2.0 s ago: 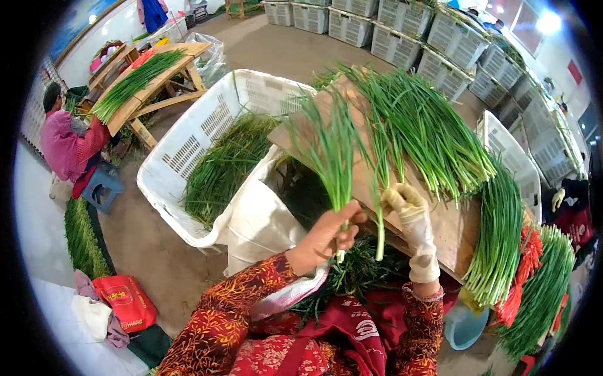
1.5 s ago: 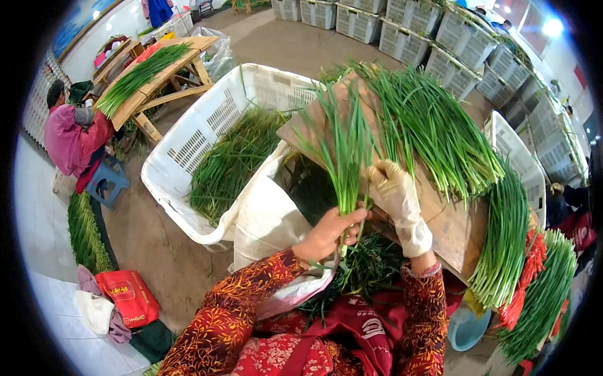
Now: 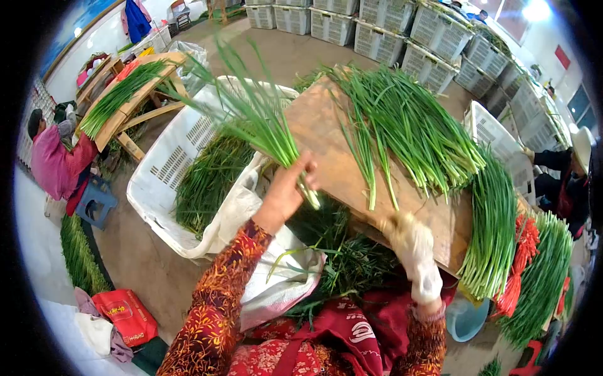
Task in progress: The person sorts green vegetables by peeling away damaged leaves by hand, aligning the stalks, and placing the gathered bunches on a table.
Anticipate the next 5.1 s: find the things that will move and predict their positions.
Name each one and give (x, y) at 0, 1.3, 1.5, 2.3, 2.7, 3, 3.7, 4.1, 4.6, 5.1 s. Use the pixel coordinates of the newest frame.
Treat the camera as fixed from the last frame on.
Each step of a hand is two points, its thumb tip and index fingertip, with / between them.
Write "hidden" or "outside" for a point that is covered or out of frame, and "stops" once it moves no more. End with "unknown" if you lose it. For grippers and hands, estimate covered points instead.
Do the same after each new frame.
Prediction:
bunch of green garlic chives: (264, 132) (321, 152) (325, 149) (316, 149) (322, 159) (300, 157) (319, 161) (325, 165) (327, 169) (325, 171)
left hand: (303, 155)/(310, 158) (353, 185)/(351, 187) (361, 191)/(361, 193) (352, 180)/(348, 181) (349, 201)/(346, 201) (331, 179)/(334, 184) (349, 200)/(349, 201) (354, 216)/(349, 217) (354, 217)/(350, 214) (353, 216)/(352, 212)
right hand: (379, 226)/(392, 223) (382, 195)/(376, 198) (359, 200)/(360, 198) (352, 206)/(361, 204) (370, 197)/(366, 201) (376, 199)/(381, 196) (360, 212)/(361, 215) (356, 179)/(360, 182) (355, 189)/(354, 192) (355, 192)/(355, 193)

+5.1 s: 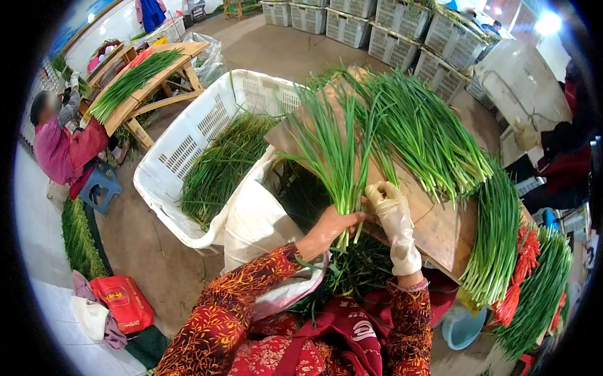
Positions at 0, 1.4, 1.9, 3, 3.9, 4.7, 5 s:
bunch of green garlic chives: (339, 169) (325, 138) (348, 158) (305, 125) (365, 158) (336, 147) (321, 135)
left hand: (364, 215)/(364, 210) (357, 171)/(358, 167) (382, 193)/(386, 189) (342, 146)/(345, 149) (390, 196)/(390, 197) (369, 179)/(377, 177) (355, 162)/(357, 156)
right hand: (368, 191)/(368, 192) (430, 190)/(431, 183) (417, 195)/(417, 194) (383, 233)/(383, 225) (402, 204)/(394, 206) (396, 226)/(398, 224) (393, 211)/(393, 208)

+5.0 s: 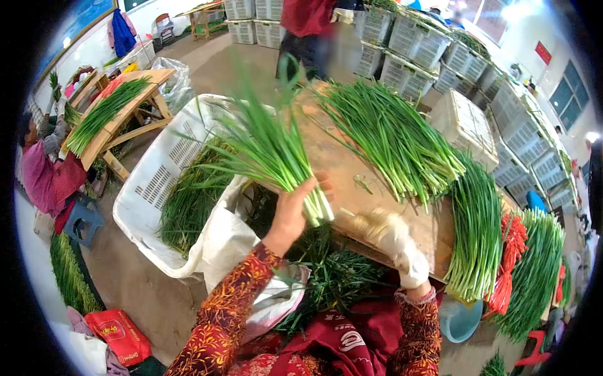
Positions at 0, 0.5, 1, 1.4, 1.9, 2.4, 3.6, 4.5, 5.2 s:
bunch of green garlic chives: (278, 158) (302, 172) (301, 166) (292, 168) (294, 168) (291, 176) (288, 177) (298, 179) (288, 176)
left hand: (314, 181)/(317, 175) (345, 204)/(348, 202) (338, 195)/(344, 197) (340, 206)/(341, 202) (332, 198)/(336, 196) (338, 205)/(342, 203) (336, 206)/(343, 204) (336, 217)/(341, 213) (328, 203)/(334, 200)
right hand: (360, 224)/(361, 221) (373, 212)/(378, 210) (365, 229)/(368, 230) (398, 181)/(404, 183) (363, 237)/(363, 229) (378, 205)/(383, 202) (365, 211)/(364, 210) (338, 206)/(345, 199) (350, 304)/(348, 304)

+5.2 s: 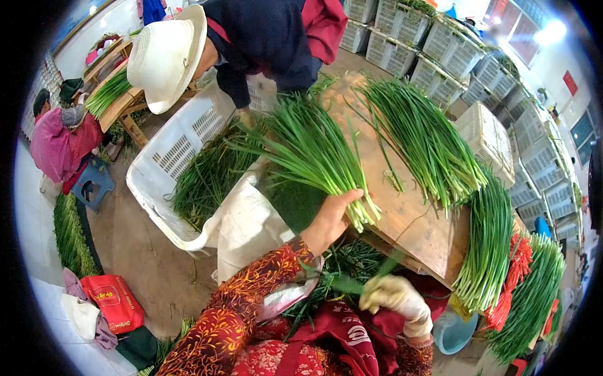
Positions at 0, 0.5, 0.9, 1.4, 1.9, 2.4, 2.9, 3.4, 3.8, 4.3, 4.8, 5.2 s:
bunch of green garlic chives: (323, 160) (329, 179) (329, 182) (331, 182) (328, 165) (329, 160) (351, 165) (338, 168) (322, 168) (306, 165) (314, 156) (321, 159)
left hand: (360, 193)/(365, 190) (359, 225)/(364, 221) (357, 232)/(361, 223) (355, 228)/(363, 221) (348, 206)/(354, 205) (363, 200)/(365, 196) (381, 205)/(384, 200) (370, 212)/(374, 207) (359, 209)/(363, 206) (346, 197)/(347, 187) (351, 188)/(353, 186) (352, 195)/(353, 189)
right hand: (369, 296)/(365, 296) (381, 209)/(382, 194) (378, 209)/(379, 197) (389, 297)/(390, 304) (425, 198)/(429, 192) (425, 200)/(423, 200) (388, 225)/(391, 222) (378, 203)/(381, 198) (404, 243)/(399, 243) (392, 219)/(400, 221) (413, 202)/(423, 203) (445, 206)/(439, 210)

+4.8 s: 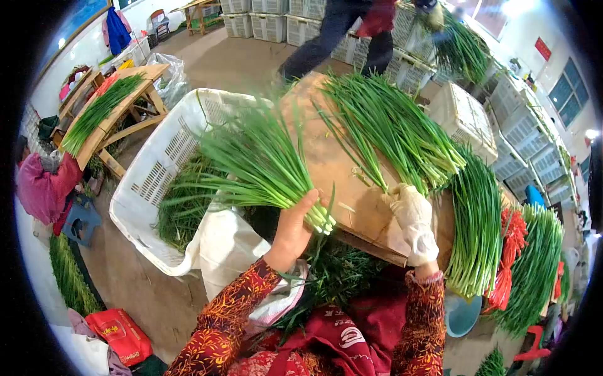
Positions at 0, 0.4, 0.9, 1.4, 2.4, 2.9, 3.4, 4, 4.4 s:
bunch of green garlic chives: (271, 169) (280, 170) (282, 171) (290, 171) (284, 174) (263, 154) (291, 170) (304, 170) (305, 170)
left hand: (313, 195)/(317, 193) (316, 202)/(319, 195) (328, 205)/(331, 196) (328, 217)/(331, 201) (328, 205)/(330, 200) (298, 175)/(303, 169) (331, 205)/(334, 201) (347, 210)/(348, 202) (344, 210)/(346, 203)
right hand: (386, 197)/(397, 197) (420, 198)/(415, 202) (356, 219)/(354, 220) (357, 226)/(350, 232) (344, 219)/(346, 205) (351, 275)/(352, 269) (391, 189)/(387, 192) (357, 213)/(358, 211) (367, 204)/(360, 205)

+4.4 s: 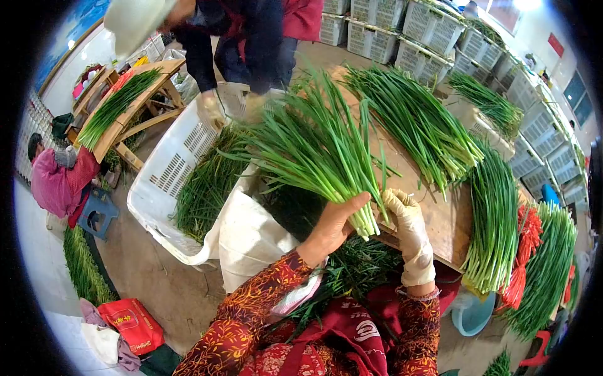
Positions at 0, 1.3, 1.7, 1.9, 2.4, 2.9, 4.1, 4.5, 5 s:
bunch of green garlic chives: (328, 158) (313, 160) (329, 172) (339, 181) (359, 187) (352, 187) (551, 225) (527, 237) (515, 229)
left hand: (366, 198)/(368, 191) (364, 185)/(366, 183) (385, 216)/(389, 205) (390, 225)/(396, 215) (404, 241)/(406, 227) (396, 252)/(398, 236) (552, 261)/(550, 260) (514, 277)/(514, 280) (511, 277)/(510, 276)
right hand: (389, 192)/(382, 194) (404, 262)/(397, 268) (410, 217)/(407, 194) (420, 215)/(410, 197) (409, 233)/(412, 217) (386, 213)/(385, 214) (527, 316)/(528, 307) (534, 270)/(529, 264) (507, 244)/(505, 240)

